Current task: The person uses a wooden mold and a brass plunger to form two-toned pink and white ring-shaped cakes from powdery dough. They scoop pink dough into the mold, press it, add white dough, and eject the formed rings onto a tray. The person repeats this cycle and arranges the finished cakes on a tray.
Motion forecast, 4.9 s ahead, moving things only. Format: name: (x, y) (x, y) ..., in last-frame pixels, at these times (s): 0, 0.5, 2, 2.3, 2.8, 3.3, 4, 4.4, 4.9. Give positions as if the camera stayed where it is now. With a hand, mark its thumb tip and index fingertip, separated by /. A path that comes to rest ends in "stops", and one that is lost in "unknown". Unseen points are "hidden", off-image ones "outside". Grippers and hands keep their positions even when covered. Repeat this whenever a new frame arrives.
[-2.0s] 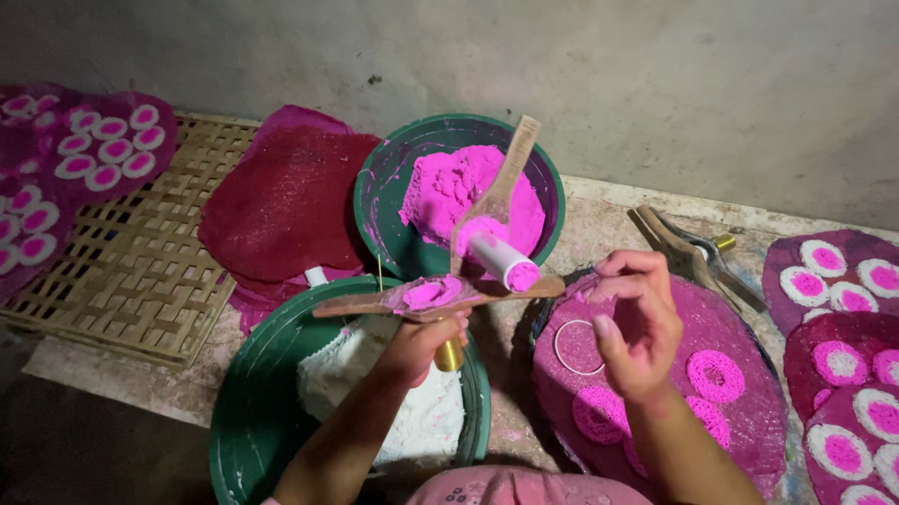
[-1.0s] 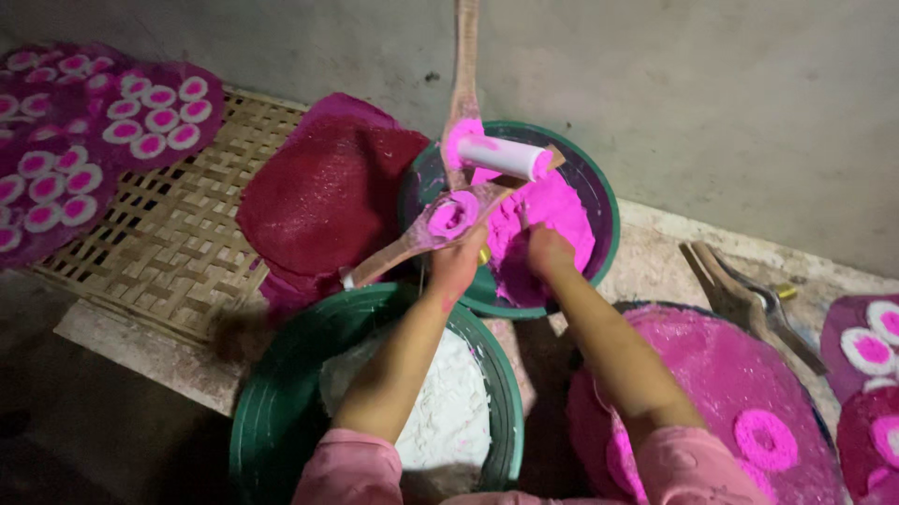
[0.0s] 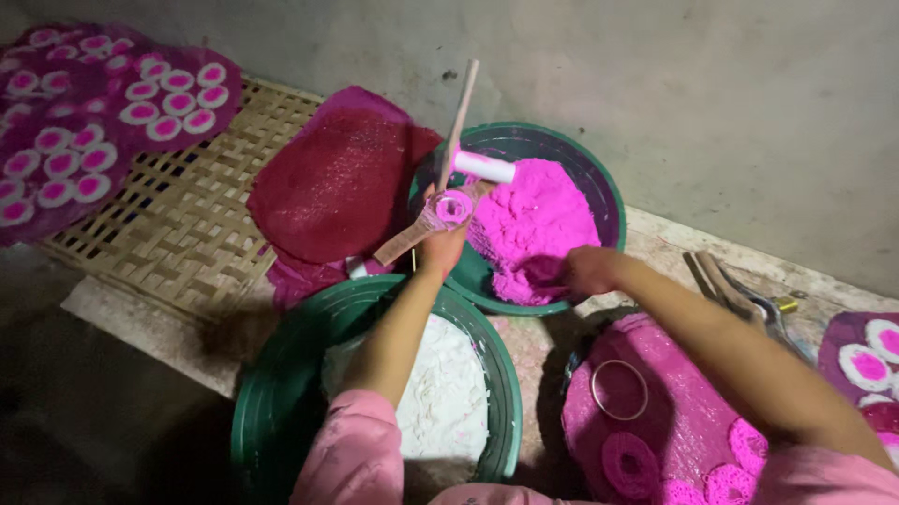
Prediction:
wooden dough press with brass cylinder: (448, 201) (516, 247) (506, 250) (503, 229) (500, 217) (479, 199) (485, 195) (508, 209) (488, 185)
wooden spatula with pink dough stains: (541, 278) (601, 250) hidden (545, 240) (582, 220) (579, 215) (585, 201) (564, 218) (542, 235)
left hand: (476, 203)/(441, 172) (522, 272)/(512, 220) (513, 269)/(510, 231) (510, 248)/(505, 198) (506, 231)/(502, 184) (503, 220)/(490, 176) (505, 218)/(496, 170) (527, 225)/(530, 185) (509, 198)/(494, 160)
right hand: (564, 286)/(564, 281) (628, 257)/(615, 252) (569, 277)/(564, 269) (598, 255)/(590, 249) (640, 234)/(627, 228) (637, 234)/(620, 220) (640, 222)/(615, 209) (583, 239)/(580, 239) (562, 267)/(554, 231)

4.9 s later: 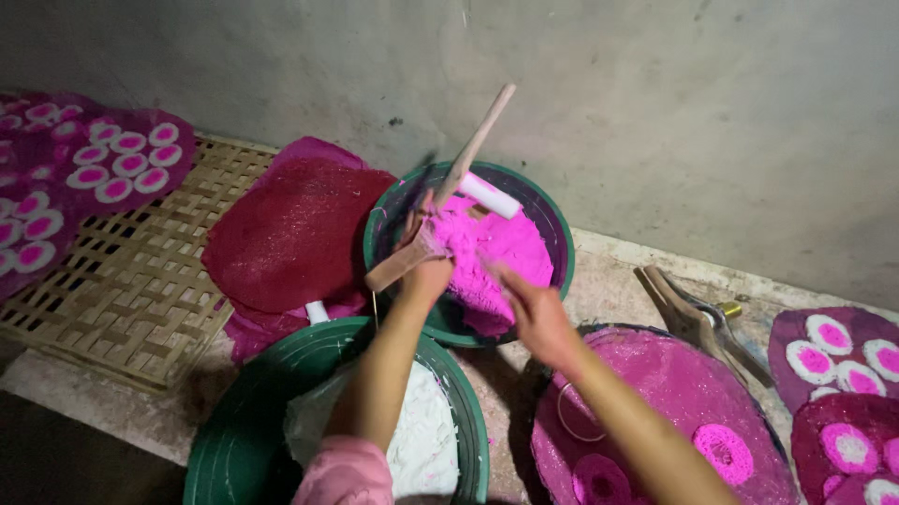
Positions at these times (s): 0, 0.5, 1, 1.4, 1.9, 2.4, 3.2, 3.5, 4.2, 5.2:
wooden dough press with brass cylinder: (435, 222) (437, 206) (386, 173) (499, 311) outside outside outside outside outside (653, 495)
wooden spatula with pink dough stains: (489, 265) (496, 254) (466, 294) stops
thin white guide ring: (583, 412) (583, 412) (583, 412) (583, 412) (583, 412) (583, 412) (583, 412) (593, 496) outside outside
left hand: (456, 232)/(438, 198) (463, 220)/(423, 173) (416, 201)/(415, 192) (496, 365)/(508, 355) outside outside outside/(524, 473) outside/(594, 462) (578, 453)/(639, 426) (551, 397)/(564, 400)
right hand: (510, 294)/(499, 261) (503, 273)/(497, 246) (496, 274)/(495, 243) (574, 259)/(545, 225) outside outside outside outside outside outside

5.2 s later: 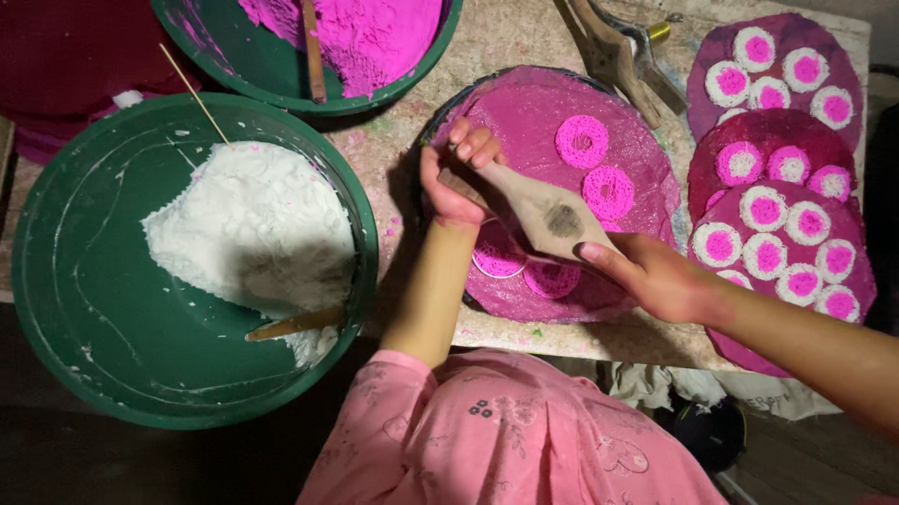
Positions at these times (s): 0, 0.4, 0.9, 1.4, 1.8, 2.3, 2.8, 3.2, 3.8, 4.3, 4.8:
wooden dough press with brass cylinder: (541, 222) (508, 224) (648, 210) (743, 261) (783, 289) (785, 286) (620, 240) (585, 187) (586, 172) (625, 197) (753, 238)
thin white guide ring: (499, 250) (499, 250) (499, 250) (517, 236) (516, 234) (555, 205) stops
left hand: (436, 145)/(451, 145) (403, 141)/(418, 143) (509, 228)/(493, 170) (513, 272)/(502, 177) (513, 271)/(520, 187) (550, 238)/(557, 153) (543, 111)/(607, 114) (458, 92)/(494, 115) (476, 76)/(505, 106) (516, 125)/(549, 132) (566, 240)/(568, 159)
right hand: (585, 249)/(582, 249) (551, 252)/(549, 256) (711, 244)/(666, 259) (802, 326)/(703, 285) (836, 359)/(742, 306) (822, 355)/(734, 314) (682, 265)/(647, 301) (624, 208)/(615, 228) (618, 200)/(628, 196) (679, 217)/(665, 230) (800, 293)/(718, 285)

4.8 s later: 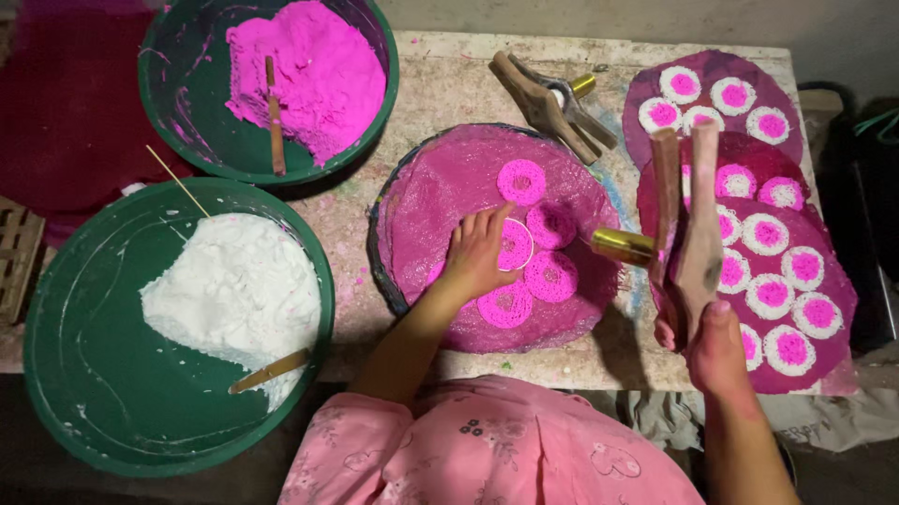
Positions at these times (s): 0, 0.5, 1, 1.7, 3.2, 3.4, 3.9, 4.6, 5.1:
wooden dough press with brass cylinder: (681, 252) (595, 246) (415, 427) (176, 164) (226, 104) (278, 118) (224, 111) (225, 55) (219, 51)
wooden spatula with pink dough stains: (274, 116) (274, 116) (274, 116) (274, 116) (346, 128) (335, 105) (285, 107) (289, 90) (325, 102)
thin white guide ring: (507, 244) (444, 206) stops
left hand: (521, 274)/(508, 200) (499, 291)/(489, 192) (371, 445)/(356, 438) (222, 224)/(241, 216) (255, 120)/(205, 64) (289, 150)/(253, 82) (260, 135)/(250, 108) (253, 65)/(212, 22) (262, 68)/(179, 8)
right hand: (728, 300)/(664, 301) (612, 327)/(608, 310) (461, 440)/(464, 386) (231, 50)/outside (371, 139)/(366, 129) (335, 131)/(340, 130) (341, 125)/(323, 98) (294, 107)/(282, 79) (326, 114)/(317, 89)

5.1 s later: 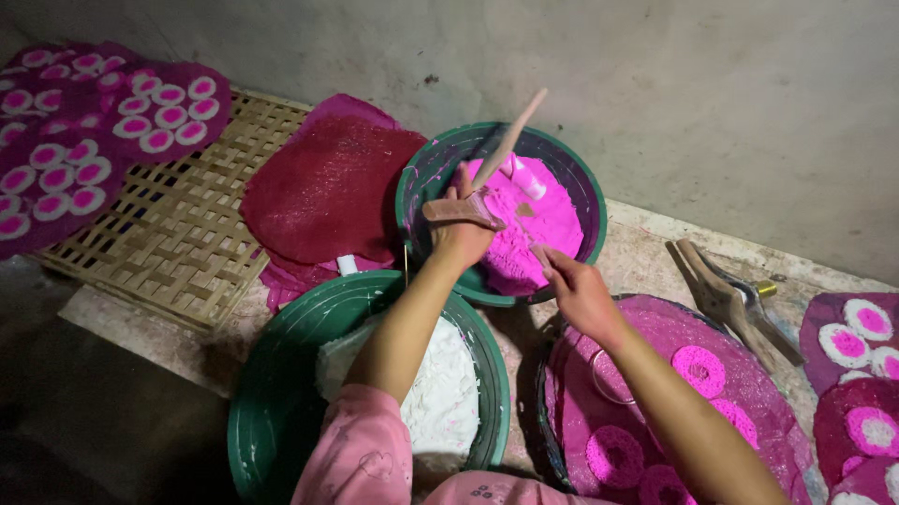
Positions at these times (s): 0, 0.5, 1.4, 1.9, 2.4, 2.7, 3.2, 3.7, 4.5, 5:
wooden dough press with brass cylinder: (478, 196) (510, 236) (469, 224) (477, 200) (442, 156) (570, 287) (581, 420) (714, 398) outside outside
wooden spatula with pink dough stains: (538, 252) (547, 243) (529, 239) (539, 238) (535, 225) (533, 250) stops
thin white guide ring: (615, 376) (615, 376) (615, 376) (615, 376) (615, 376) (615, 376) (615, 376) (615, 376) (615, 376) (604, 454)
left hand: (503, 216)/(465, 162) (509, 249)/(508, 200) (492, 245)/(485, 212) (498, 218)/(469, 160) (466, 190)/(468, 183) (547, 337)/(573, 320) (589, 451)/(608, 393) (646, 405)/(647, 345) (589, 489)/(570, 439) outside/(610, 487)
right hand: (549, 270)/(545, 246) (563, 263)/(551, 255) (579, 266)/(569, 254) (555, 264)/(548, 242) (557, 234)/(547, 209) (659, 229)/(615, 182) (618, 467)/(647, 461) outside/(707, 456) outside outside

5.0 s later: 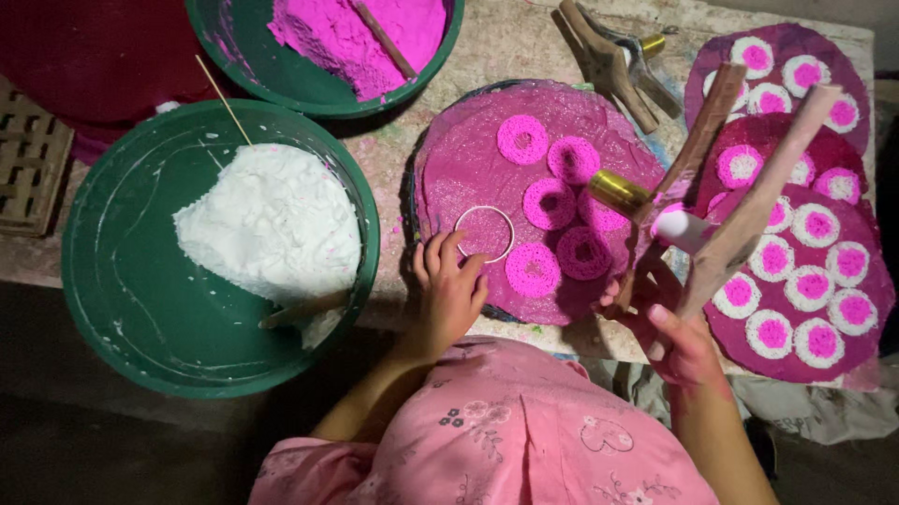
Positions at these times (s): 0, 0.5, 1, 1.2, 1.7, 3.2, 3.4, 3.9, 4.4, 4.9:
wooden dough press with brass cylinder: (681, 229) (541, 257) (490, 202) (489, 211) (493, 195) (720, 199) (731, 216) (704, 213) (672, 219) (545, 223)
thin white guide ring: (483, 234) (480, 237) (480, 237) (480, 237) (480, 237) (491, 175) (501, 185) (501, 185) (490, 207) (491, 214)
left hand: (486, 280)/(486, 259) (393, 168)/(471, 126) (376, 156)/(391, 158) (382, 172)/(397, 168) (388, 142)/(399, 148) (494, 214)/(467, 139) (474, 180)/(431, 122) (458, 249)/(410, 217) (505, 236)/(470, 163) (433, 142)/(478, 119)
right hand: (654, 314)/(632, 267) (602, 265)/(566, 301) (540, 222)/(560, 273) (537, 226)/(562, 276) (529, 218)/(535, 219) (767, 262)/(689, 234) (769, 278)/(696, 252) (745, 271)/(677, 254) (708, 277)/(655, 265) (609, 242)/(592, 278)

